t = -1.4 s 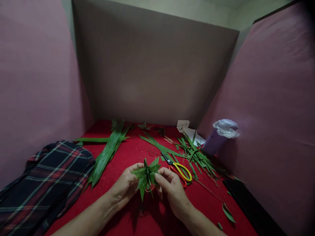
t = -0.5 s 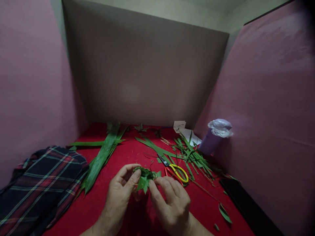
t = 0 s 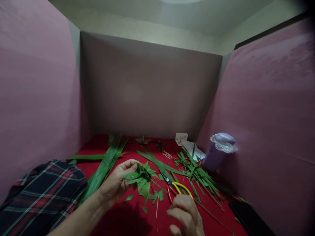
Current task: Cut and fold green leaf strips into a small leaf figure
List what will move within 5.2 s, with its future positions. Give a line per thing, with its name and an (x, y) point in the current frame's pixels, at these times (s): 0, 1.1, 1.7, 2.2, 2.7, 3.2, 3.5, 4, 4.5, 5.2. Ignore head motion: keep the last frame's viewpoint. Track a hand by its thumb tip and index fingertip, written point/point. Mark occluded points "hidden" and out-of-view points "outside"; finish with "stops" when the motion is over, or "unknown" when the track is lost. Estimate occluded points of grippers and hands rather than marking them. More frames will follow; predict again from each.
folded green leaf figure: (143, 176) (146, 192) (144, 190) (133, 178) (130, 184) (137, 194) (138, 195) (140, 197) (142, 196) (145, 192)
thin wooden toothpick: (157, 208) (157, 208) (157, 208) (157, 207) (153, 204) (146, 200) (149, 200) (147, 203) (148, 199) hidden
left hand: (139, 165)/(139, 168) (144, 181)/(145, 183) (142, 179)/(143, 182) (130, 168)/(132, 169) (129, 172)/(131, 175) (136, 183)/(138, 186) (136, 183)/(138, 185) (138, 184)/(140, 187) (141, 182)/(141, 187) (140, 181)/(137, 198)
right hand: (177, 228)/(169, 215) (158, 209)/(153, 197) (152, 223)/(153, 195) (161, 203)/(160, 206) (161, 191)/(161, 200) (161, 208)/(153, 206) (162, 208)/(155, 205) (156, 213)/(148, 206) (156, 208)/(149, 204) (157, 187)/(158, 195)

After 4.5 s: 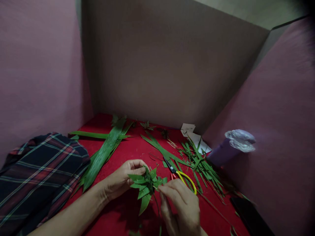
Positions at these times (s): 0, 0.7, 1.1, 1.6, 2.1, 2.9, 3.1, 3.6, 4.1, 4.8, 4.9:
thin wooden toothpick: (157, 188) hidden hidden hidden hidden (162, 178) (162, 178) hidden hidden hidden hidden
left hand: (148, 168)/(147, 173) (147, 167)/(142, 182) (145, 167)/(141, 182) (146, 170)/(142, 184) (146, 169)/(141, 184) (145, 168)/(141, 182) (145, 168)/(141, 182) (146, 168)/(143, 182) (146, 170)/(143, 185) (146, 168)/(141, 183) (146, 168)/(141, 183)
right hand: (164, 197)/(158, 193) (165, 175)/(164, 183) (166, 175)/(164, 177) (164, 176)/(163, 182) (164, 177)/(165, 186) (166, 175)/(167, 185) (167, 175)/(168, 185) (164, 176)/(165, 184) (163, 177)/(165, 189) (164, 176)/(166, 187) (165, 176)/(167, 186)

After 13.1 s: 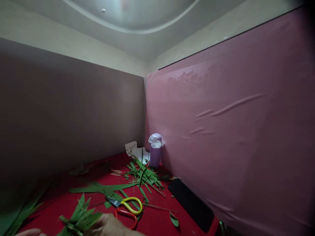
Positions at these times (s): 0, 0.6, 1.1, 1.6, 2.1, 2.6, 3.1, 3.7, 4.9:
folded green leaf figure: hidden hidden hidden (74, 233) (80, 227) outside outside outside outside

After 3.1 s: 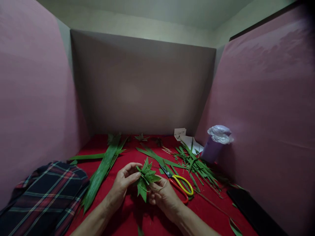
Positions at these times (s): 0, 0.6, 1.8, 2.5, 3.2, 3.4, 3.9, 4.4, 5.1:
folded green leaf figure: (145, 177) (145, 178) (144, 180) (138, 177) (140, 177) (141, 176) (141, 174) (142, 175) (141, 178)
left hand: (140, 173)/(142, 168) (141, 173)/(141, 169) (141, 175)/(141, 172) (137, 172)/(139, 170) (140, 175)/(144, 173) (140, 175)/(144, 174) (140, 175)/(144, 172) (140, 172)/(141, 169) (137, 173)/(138, 172)
right hand: (150, 181)/(148, 182) (149, 183)/(148, 184) (149, 185)/(150, 185) (153, 182)/(154, 189) (156, 184)/(155, 192) (157, 184)/(154, 188) (159, 185)/(154, 186) (155, 184)/(154, 189) (154, 185)/(154, 190)

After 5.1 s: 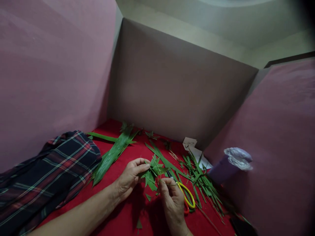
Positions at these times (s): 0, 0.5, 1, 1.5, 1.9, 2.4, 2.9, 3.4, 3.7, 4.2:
folded green leaf figure: (153, 171) (154, 172) (154, 173) (156, 176) (154, 174) (158, 177) stops
thin wooden toothpick: (156, 175) (156, 176) (155, 176) (157, 181) (156, 178) (159, 181) stops
left hand: (150, 165)/(150, 164) (150, 166)/(150, 166) (151, 167)/(151, 166) (154, 170)/(153, 168) (152, 167)/(151, 166) (155, 171)/(153, 168) stops
right hand: (162, 182)/(160, 187) (160, 184)/(160, 185) (159, 183)/(159, 187) (158, 183)/(157, 185) (158, 183)/(158, 186) (158, 182)/(159, 177) (158, 182)/(157, 179) (158, 182)/(158, 185) (158, 183)/(157, 183) (157, 183)/(156, 181)

